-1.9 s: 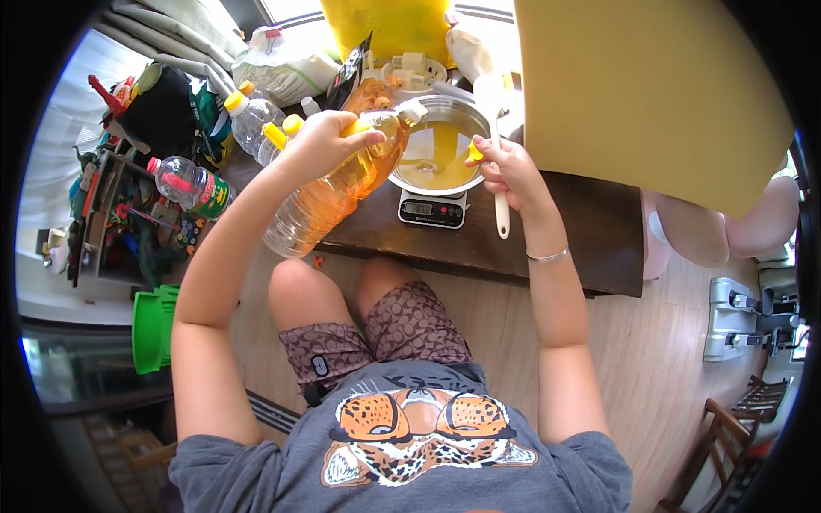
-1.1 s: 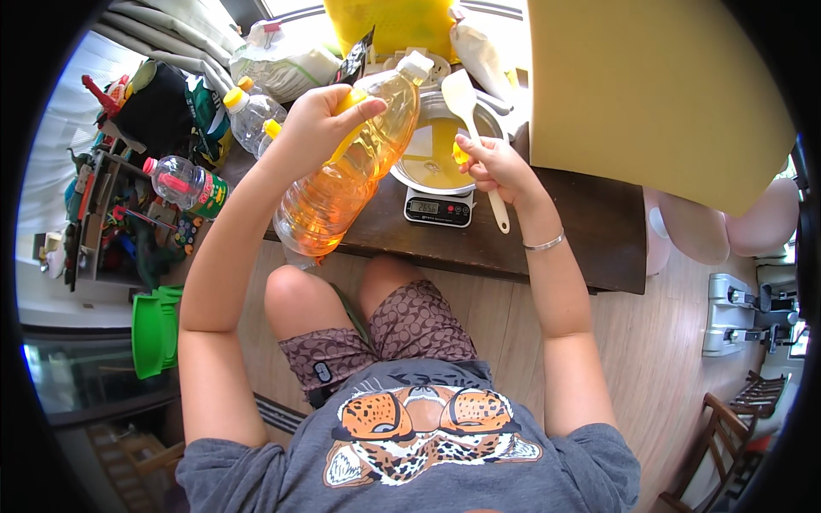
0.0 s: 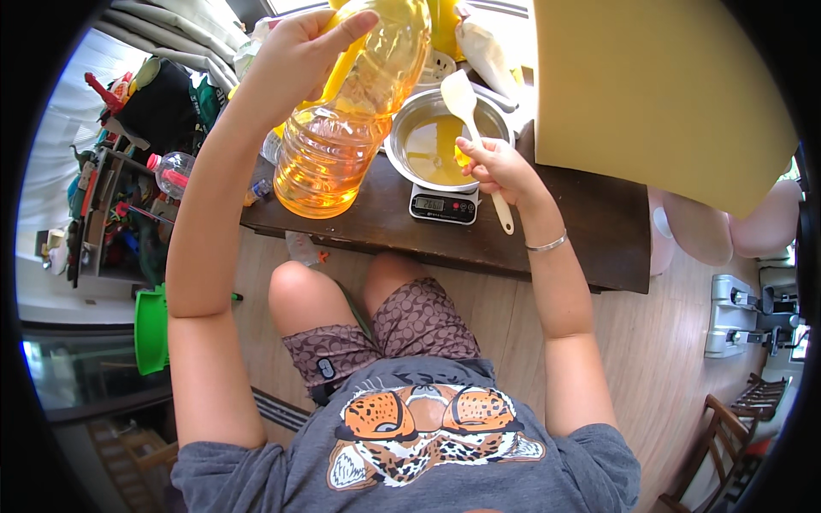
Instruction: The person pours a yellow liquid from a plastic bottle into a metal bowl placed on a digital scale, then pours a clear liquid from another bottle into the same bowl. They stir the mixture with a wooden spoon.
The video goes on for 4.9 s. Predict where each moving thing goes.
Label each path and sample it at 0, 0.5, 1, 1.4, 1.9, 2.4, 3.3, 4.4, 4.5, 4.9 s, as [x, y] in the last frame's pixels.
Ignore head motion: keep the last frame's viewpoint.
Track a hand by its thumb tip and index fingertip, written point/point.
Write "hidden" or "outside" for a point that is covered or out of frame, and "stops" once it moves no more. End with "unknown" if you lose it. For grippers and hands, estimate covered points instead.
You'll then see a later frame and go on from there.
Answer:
plastic bottle of yellow oil: [353, 109] [357, 178] [371, 195] [381, 196] [387, 194] [395, 195] [385, 195] [269, 203] [263, 198] [243, 185]
yellow oil bottle cap: [462, 155] [471, 155] [456, 119] [449, 115] [448, 117] [453, 125] [445, 128] [209, 161] [207, 166] [192, 158]
cream spatula: [478, 146] [486, 148] [476, 115] [463, 86] [454, 98] [462, 98] [464, 97] [486, 120] stops
left hand: [369, 16]/[346, 49] [395, 126]/[373, 141] [408, 149]/[396, 163] [415, 152]/[402, 160] [414, 156]/[411, 152] [427, 163]/[414, 163] [414, 162]/[404, 155] [211, 205]/[239, 220] [219, 200]/[238, 213] [210, 181]/[221, 194]
right hand: [460, 139]/[465, 160] [469, 138]/[470, 161] [459, 105]/[458, 123] [454, 128]/[452, 114] [443, 124]/[462, 129] [451, 128]/[467, 134] [451, 129]/[451, 125] [498, 91]/[459, 116] [492, 88]/[454, 113] [495, 89]/[458, 108]

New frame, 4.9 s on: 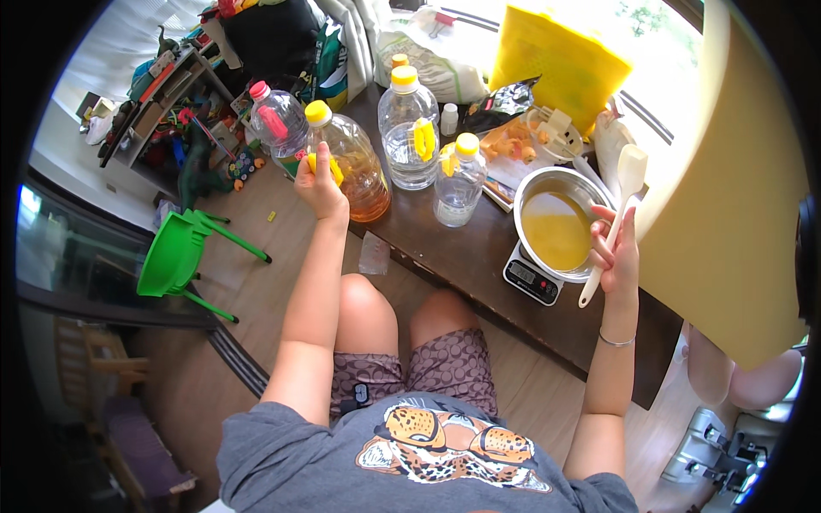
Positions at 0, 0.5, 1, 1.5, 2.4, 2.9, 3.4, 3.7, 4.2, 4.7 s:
plastic bottle of yellow oil: [349, 167] [352, 132] [358, 124] stops
yellow oil bottle cap: [317, 113] [330, 77] [333, 69] stops
large bottle of clear liquid: [410, 132] [410, 132] [410, 132] [404, 143] [496, 260] [502, 275] [490, 279] [490, 276] [494, 272] [488, 268]
yellow cap of clear bottle: [404, 76] [404, 76] [404, 76] [398, 90] [567, 229] [590, 237] [583, 247] [593, 252] [601, 248] [602, 244]
cream spatula: [614, 224] [610, 222] [606, 220] [621, 236] [594, 201] [574, 191] [592, 214] [597, 224] stops
left hand: [320, 146]/[325, 166] [325, 113]/[333, 128] [409, 142]/[403, 134] [414, 137]/[397, 153] [509, 280]/[476, 273] [518, 287]/[489, 272] [516, 274]/[492, 260] [521, 273]/[494, 252] [539, 264]/[504, 243] [531, 261]/[495, 238]

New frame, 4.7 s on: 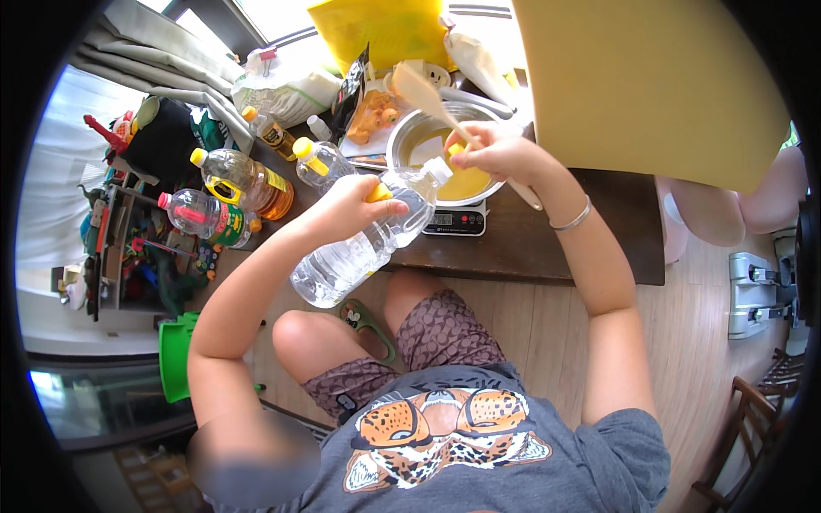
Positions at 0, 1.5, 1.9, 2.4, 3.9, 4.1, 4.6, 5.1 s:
large bottle of clear liquid: [368, 236] [355, 206] [356, 204] [355, 207] [352, 218] [349, 220] [352, 219] [366, 187]
yellow cap of clear bottle: [457, 151] [489, 162] [488, 166] [487, 171] [489, 171] [489, 172] [490, 173] [488, 159]
cream spatula: [463, 132] [501, 147] [500, 147] [497, 150] [499, 155] [500, 155] [501, 156] [500, 150]
left hand: [408, 207]/[368, 207] [409, 187]/[368, 172] [408, 183]/[371, 168] [410, 184]/[367, 171] [404, 191]/[362, 183] [400, 195]/[360, 183] [399, 194]/[359, 181] [386, 143]/[359, 156]
right hand: [449, 156]/[454, 153] [477, 159]/[487, 163] [474, 158]/[486, 166] [471, 156]/[485, 170] [476, 156]/[489, 175] [475, 157]/[489, 175] [478, 157]/[489, 175] [481, 142]/[488, 166]

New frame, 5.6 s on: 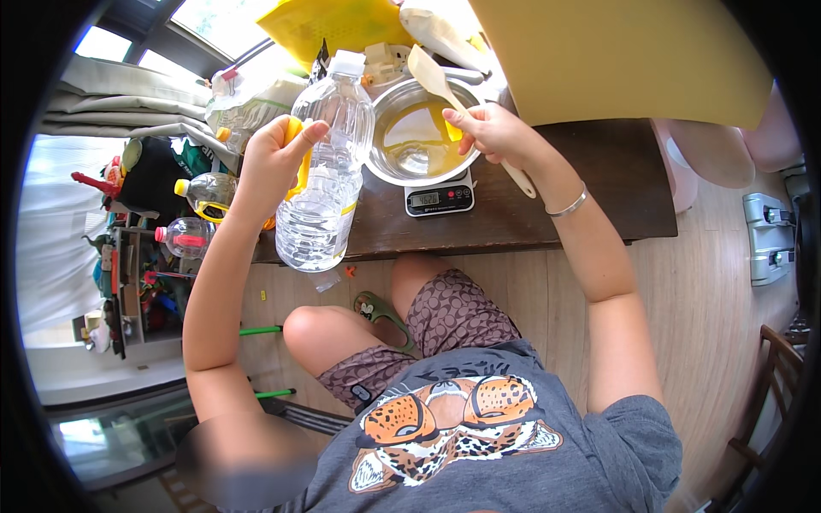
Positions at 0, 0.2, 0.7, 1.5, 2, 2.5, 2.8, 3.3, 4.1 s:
large bottle of clear liquid: [326, 169] [328, 179] [329, 220] [326, 213] [333, 178] [331, 159] [360, 191] [364, 192] [357, 201]
yellow cap of clear bottle: [453, 130] [454, 130] [454, 135] [454, 135] [454, 135] [449, 123] [421, 100] [411, 109] [406, 116]
cream spatula: [467, 118] [468, 119] [467, 122] [467, 122] [466, 123] [466, 114] [445, 83] [416, 76] [422, 88]
left hand: [324, 123]/[307, 149] [340, 137]/[317, 156] [370, 183]/[332, 182] [360, 174]/[325, 177] [333, 139]/[316, 157] [314, 131]/[305, 149] [365, 166]/[347, 175] [384, 170]/[363, 176] [384, 173]/[358, 181]
right hand: [442, 112]/[456, 136] [444, 113]/[457, 137] [445, 119]/[457, 143] [443, 118]/[457, 143] [443, 118]/[456, 143] [443, 105]/[452, 130] [426, 98]/[426, 96] [417, 125]/[418, 109] [411, 116]/[421, 117]

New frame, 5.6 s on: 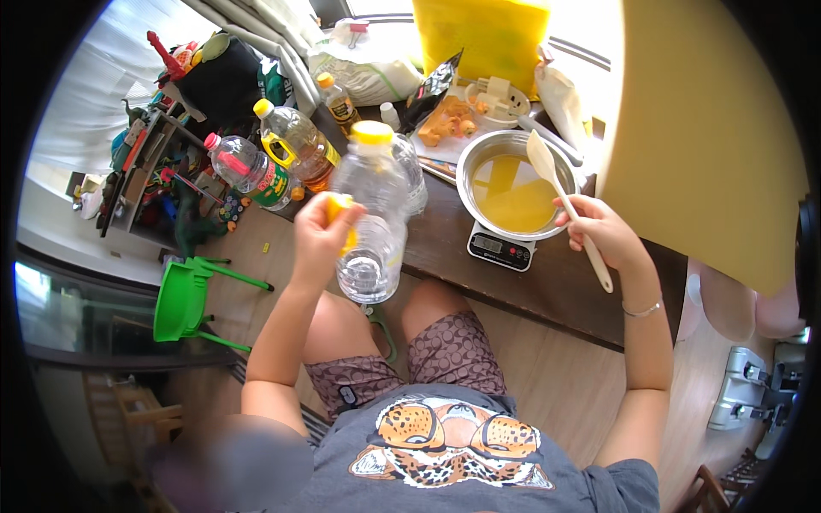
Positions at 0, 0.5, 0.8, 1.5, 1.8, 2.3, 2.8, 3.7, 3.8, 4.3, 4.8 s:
large bottle of clear liquid: [371, 215] [332, 161] [338, 149] stops
yellow cap of clear bottle: [372, 133] [299, 113] [311, 107] stops
cream spatula: [568, 208] [552, 190] [583, 211] [537, 234] [545, 204] [581, 218] [542, 203] [566, 220] [579, 214] [561, 174] [570, 202]
left hand: [364, 202]/[350, 213] [313, 158]/[318, 169] [302, 170]/[292, 174] [477, 201]/[470, 194] stops
right hand: [568, 216]/[557, 204] [560, 188]/[544, 191] [576, 193]/[575, 199] [538, 242]/[538, 233] [554, 212]/[553, 205] [602, 216]/[593, 220] [554, 203]/[548, 203] [581, 204]/[578, 218] [592, 195]/[588, 209] [574, 164]/[568, 173] [581, 189]/[578, 204]

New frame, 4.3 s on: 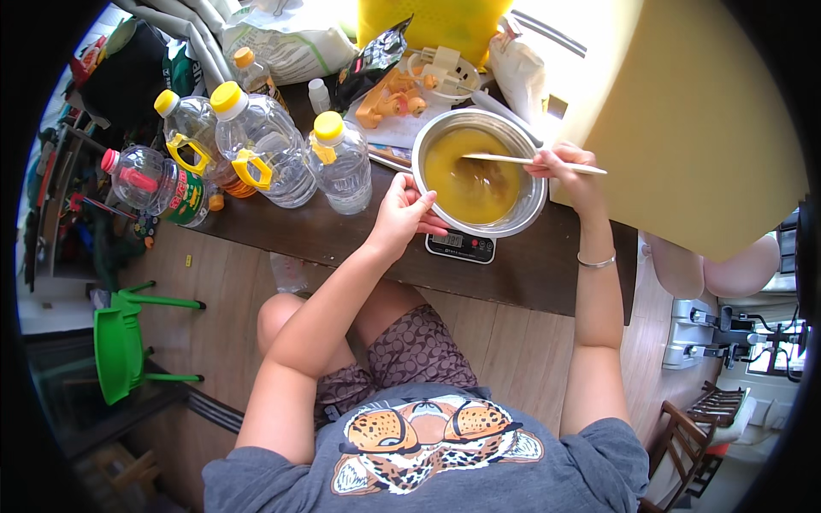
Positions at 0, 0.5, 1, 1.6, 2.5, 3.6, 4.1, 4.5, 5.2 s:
cream spatula: [529, 162] [539, 192] [548, 211] [532, 154] [550, 183] [539, 212] [556, 178] [529, 147] [512, 203]
right hand: [544, 151]/[536, 160] [552, 179]/[548, 194] [563, 194]/[560, 212] [542, 145]/[534, 156] [562, 161]/[559, 175] [551, 192]/[548, 214] [565, 157]/[562, 171] [535, 136]/[535, 144] [516, 195]/[515, 204]

